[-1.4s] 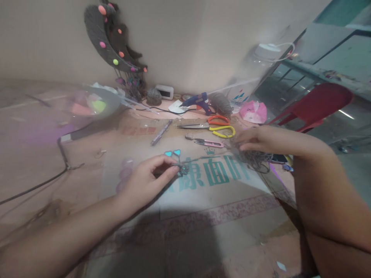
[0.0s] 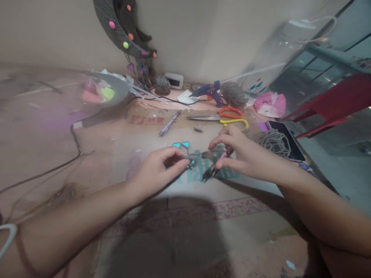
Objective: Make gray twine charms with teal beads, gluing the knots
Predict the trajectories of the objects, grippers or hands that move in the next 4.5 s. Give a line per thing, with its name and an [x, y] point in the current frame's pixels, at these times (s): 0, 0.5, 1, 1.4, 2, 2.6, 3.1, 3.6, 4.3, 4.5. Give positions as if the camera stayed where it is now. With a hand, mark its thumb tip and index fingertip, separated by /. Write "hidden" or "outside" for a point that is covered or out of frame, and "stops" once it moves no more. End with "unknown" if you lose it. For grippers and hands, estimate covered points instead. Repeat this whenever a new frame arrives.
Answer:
pink thread snips: [217, 164] [225, 135] [203, 156] [201, 159] [200, 160] [216, 135] [199, 157] stops
right hand: [212, 161]/[210, 151] [226, 141]/[215, 138] [212, 162]/[198, 151] [208, 166]/[196, 156] [207, 167]/[195, 158] [219, 143]/[207, 131] [204, 164]/[197, 152] stops

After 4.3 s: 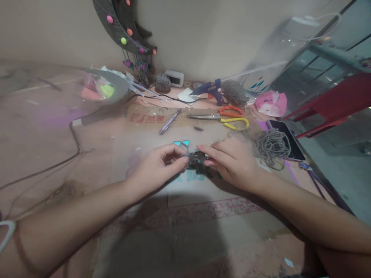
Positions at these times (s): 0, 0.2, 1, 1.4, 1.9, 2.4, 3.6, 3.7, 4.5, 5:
pink thread snips: [200, 156] [200, 157] [201, 154] [200, 157] [200, 157] [209, 154] [194, 180] stops
left hand: [189, 159]/[186, 163] [189, 160]/[185, 164] [190, 158]/[185, 162] [189, 160]/[185, 163] [190, 160]/[185, 163] [188, 154]/[185, 156] [191, 163]/[190, 164] [191, 164]/[192, 164] [192, 164]/[190, 170] [192, 166]/[191, 171]
right hand: [205, 161]/[196, 150] [205, 162]/[196, 151] [207, 162]/[199, 148] [205, 161]/[198, 150] [206, 161]/[198, 151] [215, 167]/[201, 150] [198, 166]/[195, 154] [194, 167]/[195, 161] [197, 162]/[196, 165] [197, 168]/[194, 165]

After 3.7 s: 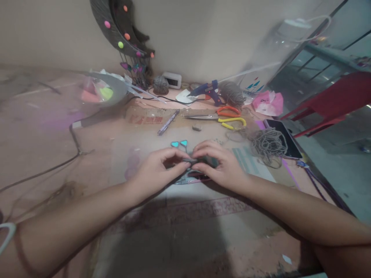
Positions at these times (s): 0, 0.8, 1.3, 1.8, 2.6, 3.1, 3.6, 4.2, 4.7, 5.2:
gray twine charm with teal beads: [191, 162] [192, 164] [190, 165] [192, 161] [192, 161] [191, 163] [190, 161] [189, 153] stops
left hand: [189, 163]/[190, 164] [189, 164]/[188, 170] [190, 165]/[189, 170] [192, 162]/[187, 161] [190, 162]/[187, 160] [194, 164]/[187, 161] [197, 160]/[187, 162] [188, 152]/[186, 149] [189, 156]/[183, 154] [187, 154]/[183, 153]
right hand: [192, 166]/[192, 161] [194, 161]/[194, 164] [195, 167]/[191, 164] [196, 163]/[196, 163] [193, 166]/[195, 164] [193, 165]/[195, 165] [193, 163]/[196, 165] [199, 144]/[199, 148] [194, 150]/[190, 153] [195, 148]/[191, 152]

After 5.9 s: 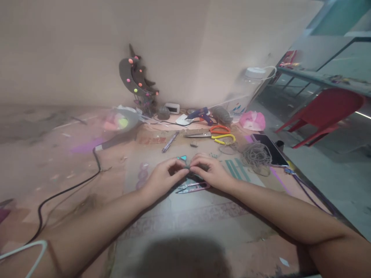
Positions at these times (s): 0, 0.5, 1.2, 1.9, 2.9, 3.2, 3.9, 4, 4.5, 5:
left hand: [188, 170]/[186, 171] [186, 167]/[184, 169] [188, 169]/[187, 171] [186, 167]/[185, 172] [182, 161]/[180, 166] [181, 160]/[178, 165] [183, 164]/[181, 167] stops
right hand: [189, 168]/[191, 172] [192, 166]/[188, 166] [191, 167]/[192, 171] [190, 168]/[190, 171] [192, 165]/[192, 166] [196, 163]/[192, 156] [201, 157]/[195, 162] [203, 156]/[199, 163] [201, 159]/[202, 168] [193, 168]/[191, 169]

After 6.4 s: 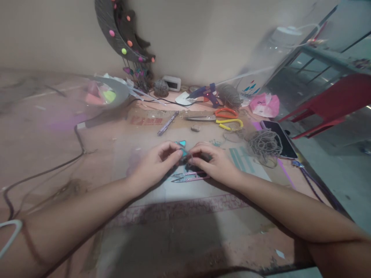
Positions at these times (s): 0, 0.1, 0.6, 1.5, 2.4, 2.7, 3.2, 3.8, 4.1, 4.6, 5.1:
gray twine charm with teal beads: [185, 154] [186, 154] [188, 156] [187, 157] [188, 157] [188, 158] [186, 155] [177, 145] [171, 138] [191, 157] [192, 158]
left hand: [184, 153]/[182, 156] [184, 153]/[182, 156] [186, 157]/[185, 157] [186, 157]/[182, 158] [185, 158]/[184, 159] [186, 160]/[186, 162] [184, 155]/[182, 155] [177, 146]/[176, 147] [172, 140]/[170, 141] [187, 160]/[193, 155] [189, 162]/[194, 165]
right hand: [190, 158]/[188, 160] [189, 158]/[188, 159] [190, 158]/[189, 160] [197, 149]/[198, 151] [196, 151]/[191, 148] [190, 159]/[190, 160] [207, 143]/[197, 139] [210, 143]/[204, 146] [206, 143]/[200, 140] [196, 157]/[202, 165] [190, 159]/[196, 168]

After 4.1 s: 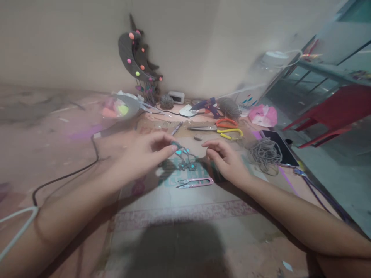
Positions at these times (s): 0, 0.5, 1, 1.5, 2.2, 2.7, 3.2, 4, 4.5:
gray twine charm with teal beads: [177, 146] [195, 163] [195, 164] [190, 164] [196, 167] [273, 122] [214, 144] [209, 146] [209, 147]
left hand: [178, 147]/[176, 148] [192, 166]/[196, 161] [193, 168]/[197, 170] [187, 161]/[189, 170] [194, 178]/[193, 185] [176, 144]/[170, 160] unknown
right hand: [208, 150]/[203, 148] [199, 162]/[205, 171] [194, 165]/[199, 174] [210, 144]/[204, 153] [193, 170]/[194, 176] [269, 119]/[269, 125] [214, 140]/[213, 145] [210, 142]/[211, 147] [209, 143]/[211, 147]

